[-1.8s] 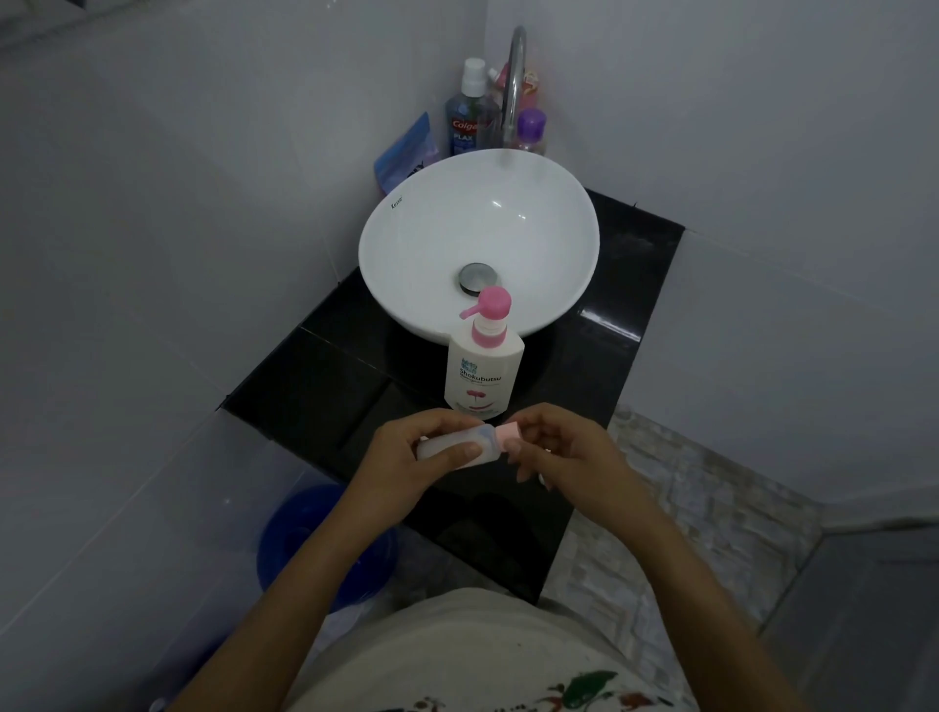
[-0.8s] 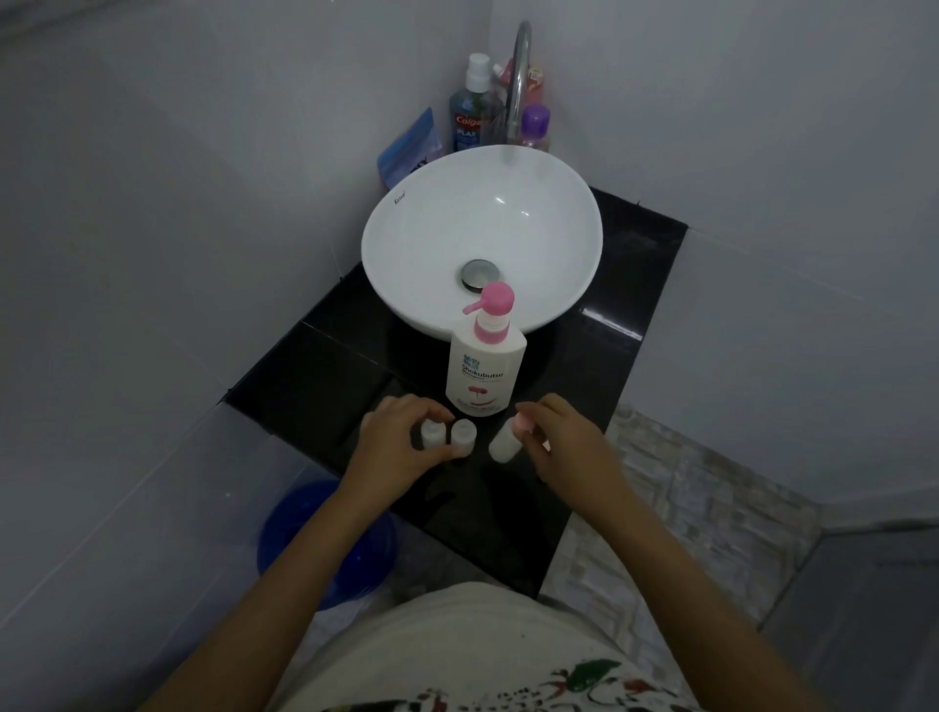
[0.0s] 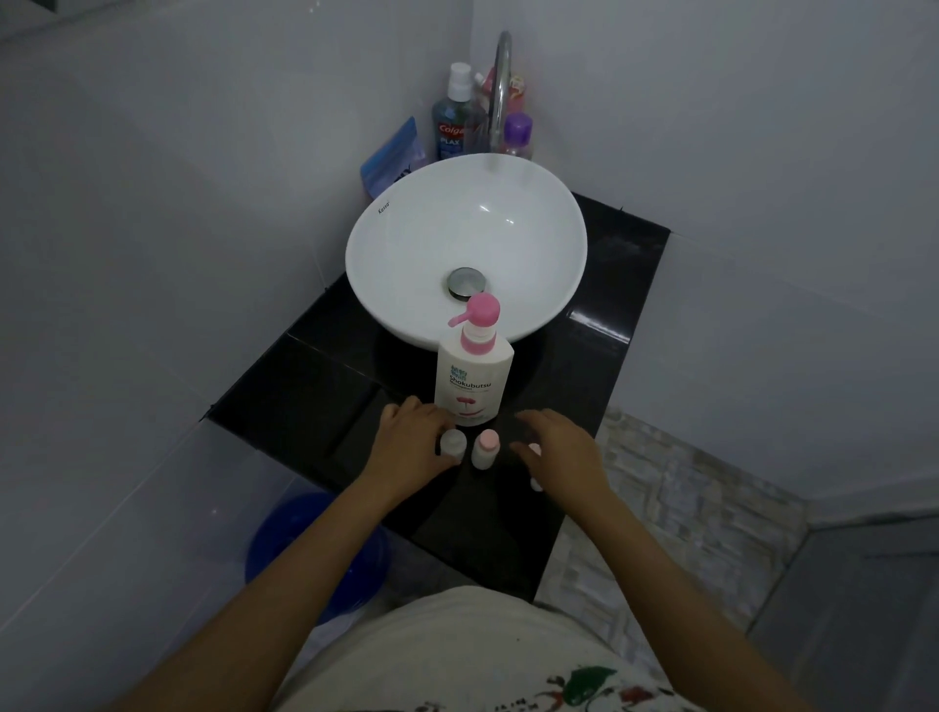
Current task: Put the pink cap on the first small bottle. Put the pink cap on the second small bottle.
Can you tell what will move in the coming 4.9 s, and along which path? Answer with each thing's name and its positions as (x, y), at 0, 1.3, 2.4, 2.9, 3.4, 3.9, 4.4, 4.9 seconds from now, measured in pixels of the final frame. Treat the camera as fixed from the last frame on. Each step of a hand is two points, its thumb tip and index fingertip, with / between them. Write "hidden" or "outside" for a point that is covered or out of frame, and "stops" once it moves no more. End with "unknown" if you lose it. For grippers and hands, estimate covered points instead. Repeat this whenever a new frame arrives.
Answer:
small translucent bottle: (452, 446) (456, 448) (450, 456) (457, 462) (451, 454) (456, 462) (454, 464) (452, 470)
small pink cap: (534, 449) (513, 410) (513, 439) (518, 445) (512, 439) (518, 445) (512, 441) (508, 447)
left hand: (463, 451)/(455, 428) (457, 438)/(466, 412) (463, 457)/(465, 428) (470, 461)/(475, 435) (469, 452)/(471, 428) (474, 458)/(475, 434) (469, 458)/(473, 434) (473, 474)/(469, 443)
right hand: (511, 441)/(517, 407) (515, 416)/(507, 392) (518, 457)/(507, 425) (526, 442)/(511, 437) (518, 429)/(512, 433) (528, 420)/(520, 444) (513, 443)/(509, 431) (506, 442)/(499, 445)

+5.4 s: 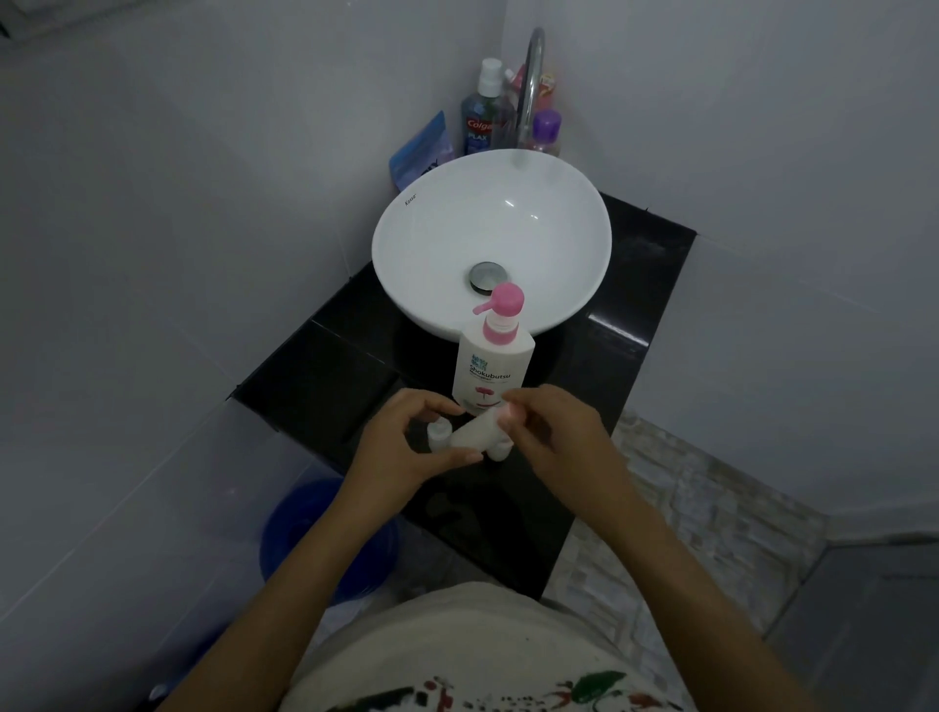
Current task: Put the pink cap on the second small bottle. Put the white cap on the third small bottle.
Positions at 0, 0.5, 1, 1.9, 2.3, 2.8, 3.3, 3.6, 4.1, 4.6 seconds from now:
small pink cap: (506, 413) (487, 418) (473, 422) stops
small translucent bottle: (439, 435) (439, 435) (439, 431) (429, 402) (461, 418) (466, 426) (473, 413) stops
small white cap: hidden hidden hidden (555, 471) (536, 397) (524, 406) (530, 395) stops
left hand: (477, 454)/(463, 413) (433, 459)/(425, 424) (447, 451)/(442, 427) (431, 417)/(429, 378) (453, 420)/(466, 389) (465, 427)/(478, 408) (469, 413)/(486, 393) (476, 411)/(492, 393) stops
right hand: (503, 418)/(501, 393) (475, 417)/(472, 400) (484, 416)/(490, 394) (552, 465)/(558, 473) (537, 404)/(533, 383) (531, 418)/(519, 386) (539, 391)/(531, 372) (542, 388)/(534, 381) (535, 389)/(530, 398) (531, 402)/(527, 383)

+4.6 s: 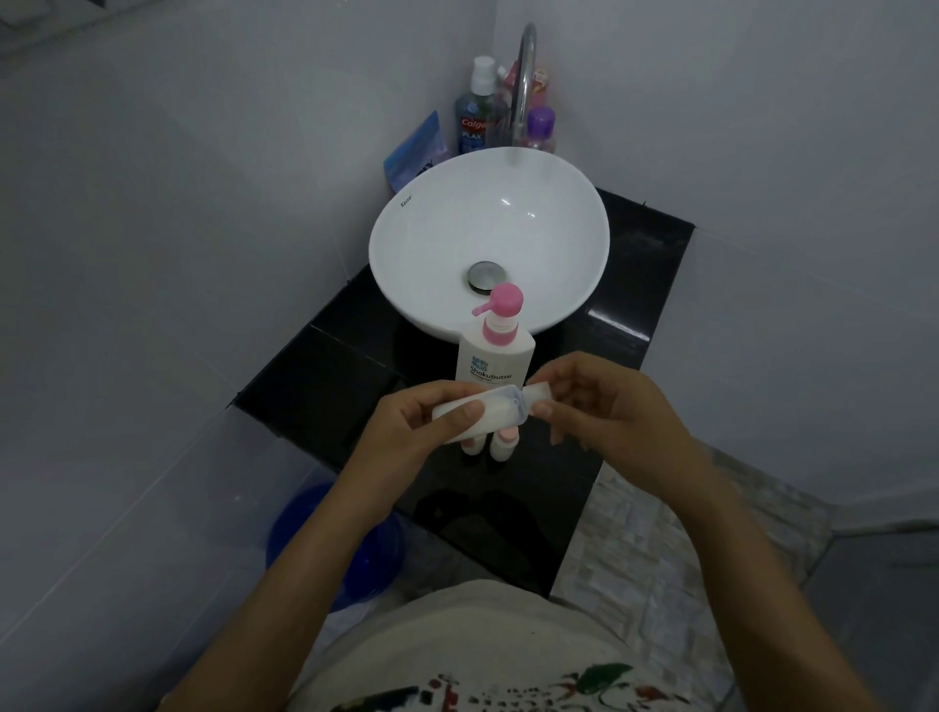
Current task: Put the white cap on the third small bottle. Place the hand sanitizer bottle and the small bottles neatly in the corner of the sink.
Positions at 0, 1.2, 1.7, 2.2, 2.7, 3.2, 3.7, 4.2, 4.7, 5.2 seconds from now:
white pump bottle with pink top: (494, 361) (494, 361) (494, 361) (486, 362) (296, 306) (255, 326) stops
small translucent bottle: (472, 445) (472, 445) (472, 445) (472, 445) (472, 445) (472, 445) (472, 445) (472, 445) (450, 422) (313, 372)
small pink cap: (475, 423) (475, 423) (475, 423) (475, 423) (475, 423) (475, 423) (475, 423) (475, 423) (452, 406) (309, 352)
small translucent bottle: (478, 414) (438, 431) (439, 434) (439, 434) (439, 434) (439, 434) (439, 434) (439, 434) (405, 424) (285, 390)
small white cap: (537, 396) (444, 417) (439, 421) (439, 421) (439, 421) (439, 421) (439, 421) (439, 421) (398, 410) (273, 377)
left hand: (477, 408)/(493, 394) (444, 446)/(443, 420) (426, 409)/(431, 365) (467, 386)/(467, 349) (305, 338)/(275, 321) (264, 346)/(233, 341) (228, 369)/(203, 360) (446, 450)/(434, 401) (405, 431)/(403, 405) (289, 390)/(276, 382)
right hand: (533, 403)/(528, 384) (530, 398)/(533, 393) (517, 395)/(527, 363) (500, 389)/(502, 355) (337, 324)/(318, 298) (290, 325)/(266, 303) (305, 330)/(312, 316) (465, 438)/(474, 403) (443, 417)/(459, 407) (306, 368)/(318, 355)

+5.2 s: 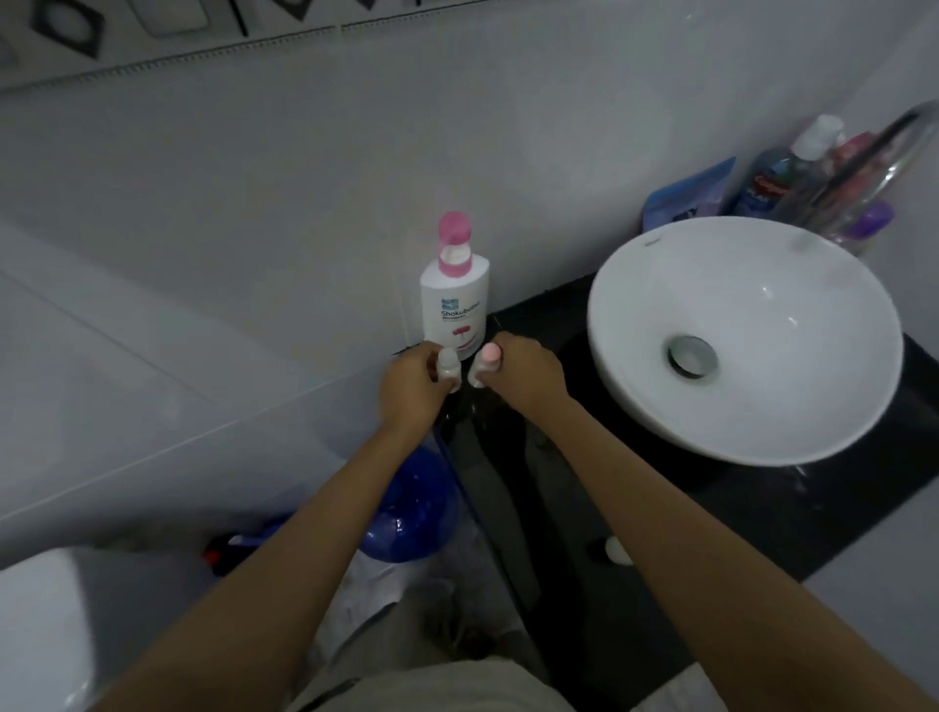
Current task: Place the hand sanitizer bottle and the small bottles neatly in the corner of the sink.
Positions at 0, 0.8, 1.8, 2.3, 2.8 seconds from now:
small translucent bottle: (618, 551) (618, 551) (600, 505) (502, 358) (492, 356)
small pink cap: hidden hidden (628, 496) (513, 339) (495, 334)
left hand: (455, 377)/(448, 364) (456, 381)/(448, 361) (506, 543)/(519, 501) stops
right hand: (481, 368)/(495, 359) (481, 371)/(491, 353) (590, 509)/(617, 506) (507, 359)/(512, 340) (493, 358)/(496, 340)

